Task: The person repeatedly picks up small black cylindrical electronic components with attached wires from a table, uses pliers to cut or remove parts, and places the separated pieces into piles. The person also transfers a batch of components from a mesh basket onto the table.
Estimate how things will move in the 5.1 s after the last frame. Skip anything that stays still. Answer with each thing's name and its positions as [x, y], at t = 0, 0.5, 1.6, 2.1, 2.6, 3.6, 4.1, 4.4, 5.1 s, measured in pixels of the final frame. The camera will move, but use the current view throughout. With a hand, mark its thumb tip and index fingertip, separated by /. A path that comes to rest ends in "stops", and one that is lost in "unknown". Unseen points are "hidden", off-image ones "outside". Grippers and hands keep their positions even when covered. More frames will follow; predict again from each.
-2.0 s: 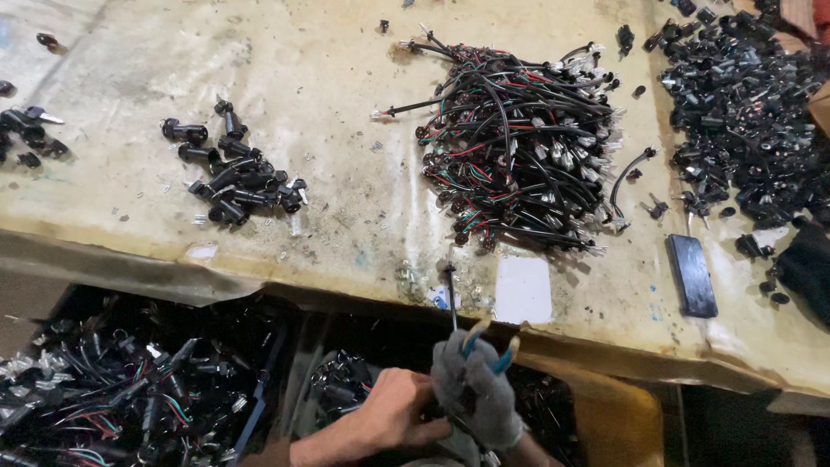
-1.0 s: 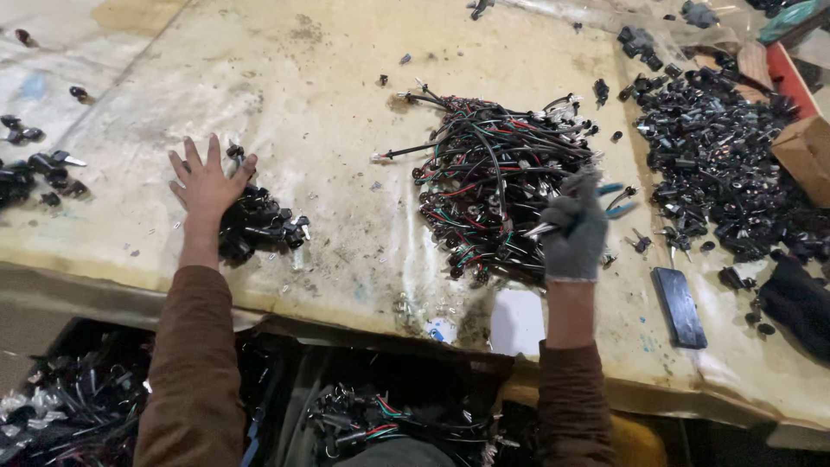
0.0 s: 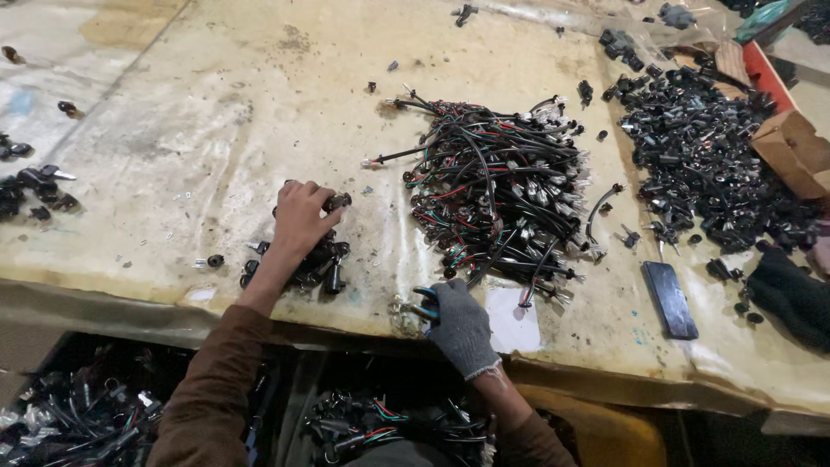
blue-handled pliers: [425, 306] [429, 306] [430, 377] [499, 397] [479, 380] [466, 239] [513, 205] [406, 298] [497, 242]
black cylindrical switch: [336, 202] [371, 303] [395, 394] [424, 443] [413, 418] hidden hidden hidden hidden
black cable with connector: hidden hidden [421, 316] [440, 341] [435, 323] hidden hidden hidden hidden
left hand: [342, 212]/[333, 197] [367, 301]/[382, 301] [410, 408]/[395, 393] [441, 461]/[436, 436] [426, 436]/[418, 414] outside/[392, 434] outside/[390, 438] outside/[389, 441] [346, 291]/[326, 265]
right hand: [429, 324]/[434, 293] [424, 315]/[435, 301] [402, 391]/[411, 378] [487, 410]/[462, 410] [454, 371]/[450, 387] [455, 245]/[464, 231] [484, 207]/[497, 210] [402, 298]/[406, 287] [473, 236]/[473, 244]

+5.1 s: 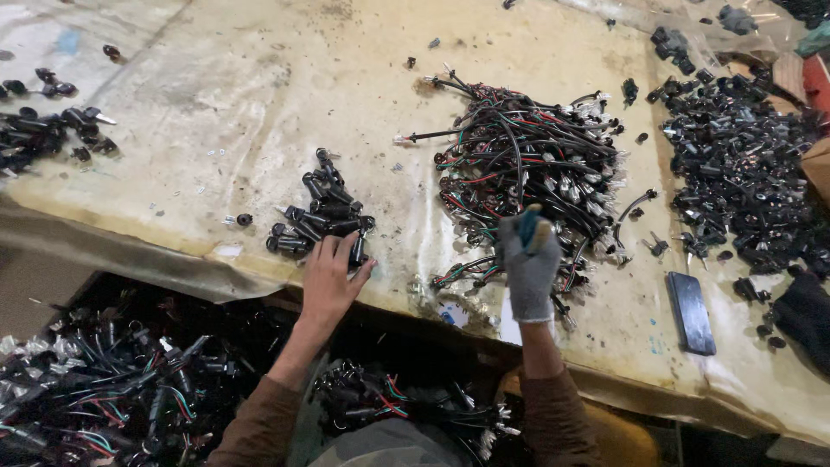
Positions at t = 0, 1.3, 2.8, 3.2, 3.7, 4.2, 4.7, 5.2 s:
blue-handled pliers: [530, 231] [395, 265] [446, 391] [457, 364] [529, 393] [550, 391] [458, 365] [415, 372]
black cylindrical switch: [357, 252] [342, 253] [407, 393] [408, 374] [432, 422] [430, 426] [398, 365] [383, 364]
black cable with connector: hidden [470, 259] [398, 305] [407, 300] [431, 329] [433, 344] [429, 383] [425, 349]
left hand: [371, 261]/[354, 234] [363, 255]/[346, 238] [421, 417]/[423, 398] [422, 393]/[414, 373] [444, 448]/[455, 408] [445, 438]/[451, 408] [415, 368]/[412, 363] [400, 362]/[394, 356]
right hand: [507, 222]/[505, 230] [388, 278]/[393, 262] [431, 406]/[423, 381] [427, 369]/[441, 359] [533, 394]/[500, 394] [565, 407]/[530, 406] [439, 370]/[452, 354] [419, 387]/[428, 376]

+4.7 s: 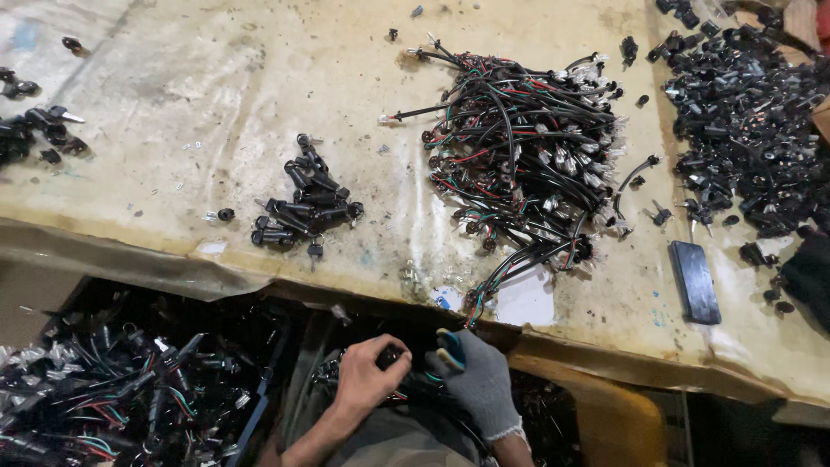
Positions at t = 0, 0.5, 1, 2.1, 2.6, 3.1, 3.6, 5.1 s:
blue-handled pliers: [450, 352] [410, 360] [453, 360] [473, 248] [467, 363] [533, 376] [522, 357] [484, 254]
black cylindrical switch: [388, 357] [373, 357] [352, 366] [372, 357] [422, 363] [427, 398] [440, 407] [360, 419]
black cable with connector: [421, 372] [415, 338] [407, 303] hidden hidden hidden hidden hidden
black cable with connector: [512, 269] [512, 269] [512, 269] [511, 270] [435, 280] [440, 312] [446, 322] [434, 429]
left hand: [407, 358]/[403, 353] [391, 353]/[386, 347] [371, 357]/[367, 355] [394, 357]/[396, 339] [436, 387]/[439, 362] [441, 406]/[436, 385] [448, 432]/[452, 399] [382, 443]/[396, 430]
right hand: [431, 358]/[444, 341] [414, 375]/[423, 363] [428, 353]/[440, 345] [448, 246]/[448, 249] [448, 365]/[448, 344] [548, 392]/[509, 373] [561, 351]/[516, 367] [470, 255]/[486, 247]

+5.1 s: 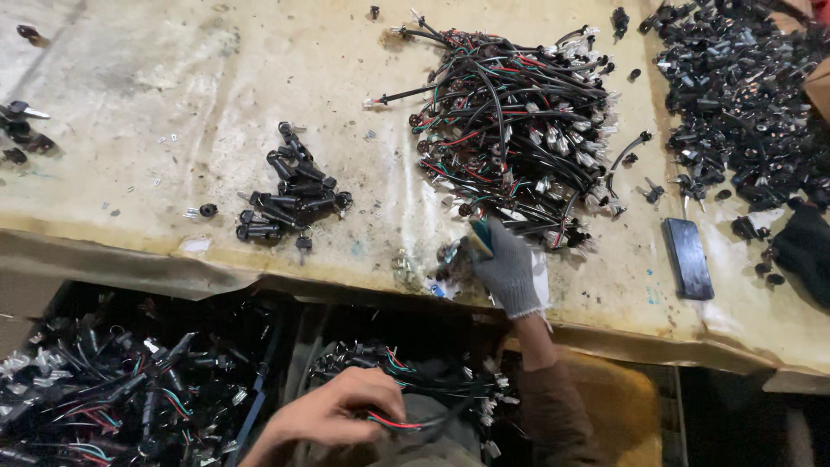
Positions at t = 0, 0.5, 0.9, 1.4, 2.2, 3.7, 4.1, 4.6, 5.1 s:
blue-handled pliers: [481, 239] [450, 268] [577, 229] [410, 238] [402, 239] [512, 373] [524, 392] [491, 288] [543, 225]
black cylindrical switch: [324, 202] [324, 202] [324, 202] [324, 202] [374, 251] [402, 382] [424, 418] [355, 429] hidden
black cable with connector: hidden hidden hidden [505, 248] [497, 251] [415, 296] [429, 316] [451, 428] [445, 430]
left hand: [383, 436]/[397, 422] [386, 428]/[405, 393] [387, 427]/[405, 386] [346, 282]/[344, 260] [374, 256]/[383, 233] [418, 386]/[409, 374] [442, 435]/[439, 411] [375, 457]/[406, 432] [337, 198]/[349, 166]
right hand: [467, 240]/[484, 232] [453, 284]/[444, 249] [557, 206]/[567, 208] [394, 240]/[407, 233] [395, 245]/[408, 237] [494, 384]/[482, 358] [501, 405]/[483, 405] [453, 280]/[469, 273] [505, 215]/[526, 214]

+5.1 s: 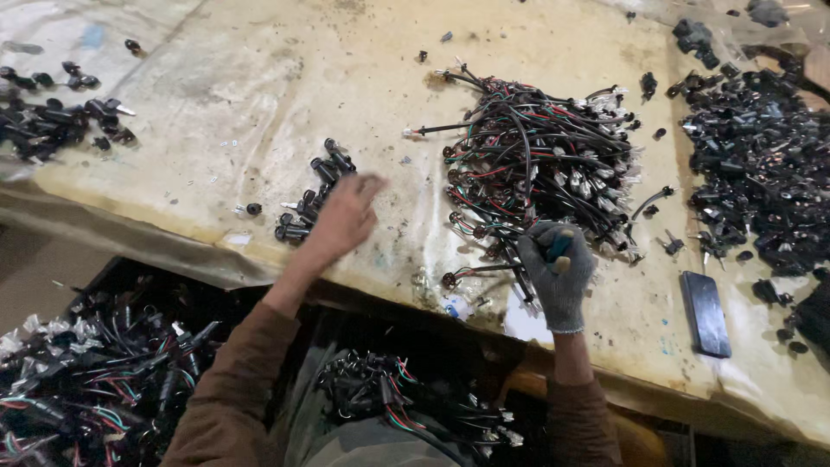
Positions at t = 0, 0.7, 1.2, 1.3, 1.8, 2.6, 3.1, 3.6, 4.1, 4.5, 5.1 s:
blue-handled pliers: [559, 250] [407, 256] [407, 248] [407, 248] [409, 245] [436, 241] [435, 241] [477, 236] [458, 241] stops
black cylindrical switch: hidden [337, 183] [337, 178] [339, 173] [384, 226] [401, 239] stops
black cable with connector: [490, 269] [499, 271] [498, 273] [499, 272] [500, 263] [517, 258] [529, 255] stops
left hand: [370, 211]/[384, 183] [327, 189]/[351, 172] [325, 192]/[343, 175] [330, 185]/[345, 164] [394, 240]/[385, 212] [405, 253]/[401, 226] [400, 247]/[396, 224] [412, 249]/[406, 224] stops
right hand: [524, 238]/[543, 238] [408, 259]/[416, 246] [405, 257]/[417, 237] [407, 258]/[418, 237] [401, 250]/[419, 237] [435, 252]/[444, 234] [438, 252]/[446, 235] [465, 219]/[481, 220] [443, 229]/[466, 223] [444, 228]/[463, 222] [443, 227]/[458, 225]

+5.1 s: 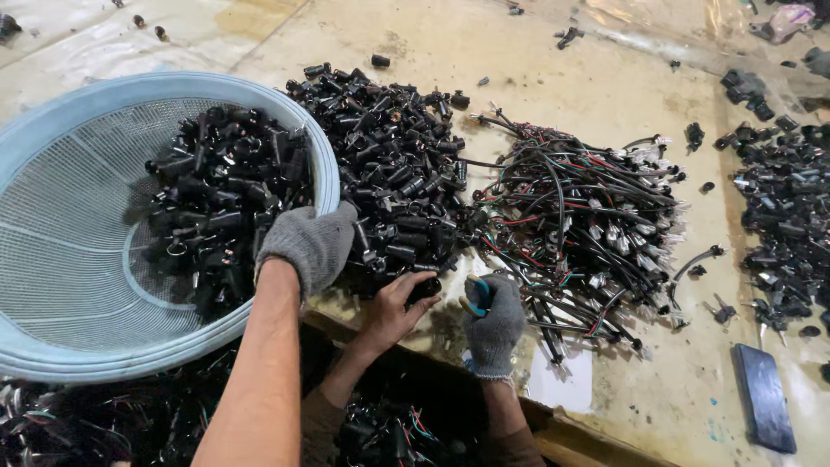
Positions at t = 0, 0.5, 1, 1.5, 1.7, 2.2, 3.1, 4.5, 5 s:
blue-handled pliers: [477, 296] [474, 296] [466, 297] [474, 293] [557, 304] [460, 342] [455, 328] [446, 316] [447, 318]
black cylindrical switch: [425, 288] [418, 292] [375, 225] [384, 226] [474, 293] [430, 259] [431, 346] hidden hidden
black cable with connector: [560, 327] [560, 327] [560, 327] [560, 327] [571, 347] [549, 344] [537, 333] hidden hidden
left hand: [436, 300]/[430, 272] [345, 253]/[329, 260] [394, 227]/[386, 208] [408, 231]/[389, 216] [467, 316]/[470, 292] [423, 281]/[434, 252] [419, 342]/[447, 338] outside [496, 229]/[481, 211]
right hand: [467, 284]/[483, 283] [462, 284]/[479, 284] [454, 286]/[473, 284] [465, 283]/[477, 280] [535, 277]/[535, 281] [446, 341]/[460, 333] [453, 349]/[462, 328] [444, 316]/[452, 305] [441, 321]/[454, 307]

